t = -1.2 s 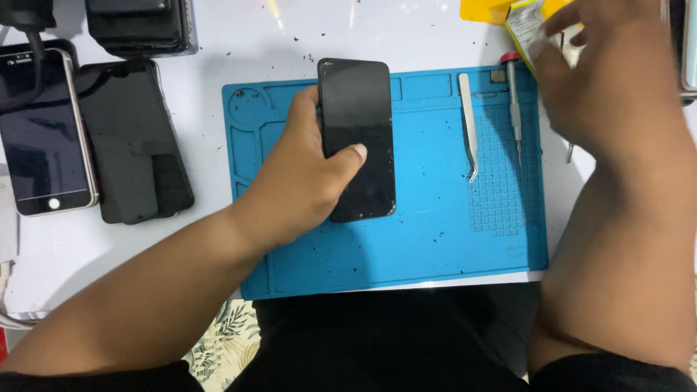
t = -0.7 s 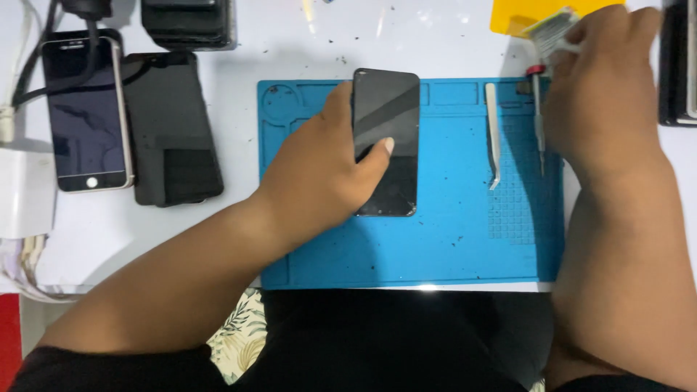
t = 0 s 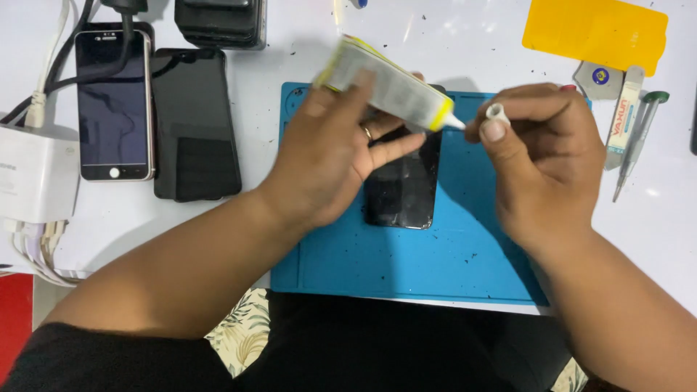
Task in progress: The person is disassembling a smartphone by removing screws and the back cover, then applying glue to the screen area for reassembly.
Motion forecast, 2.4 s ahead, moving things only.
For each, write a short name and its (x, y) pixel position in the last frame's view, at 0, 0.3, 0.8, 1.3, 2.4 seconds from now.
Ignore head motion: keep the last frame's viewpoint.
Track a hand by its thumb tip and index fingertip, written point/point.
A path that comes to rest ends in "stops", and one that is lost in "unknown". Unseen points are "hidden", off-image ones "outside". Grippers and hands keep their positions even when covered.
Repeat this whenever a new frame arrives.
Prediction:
yellow and white glue tube: (387, 87) (371, 86) (353, 95) (352, 95) (357, 117)
small white glue cap: (498, 115) (473, 158) (467, 175) (448, 176) (437, 165)
left hand: (368, 77)/(393, 65) (388, 104)/(379, 64) (382, 101)/(385, 56) (378, 105)/(380, 57) (396, 131)/(392, 110)
right hand: (492, 118)/(500, 117) (458, 159)/(481, 152) (451, 178)/(470, 172) (437, 179)/(459, 180) (434, 174)/(442, 161)

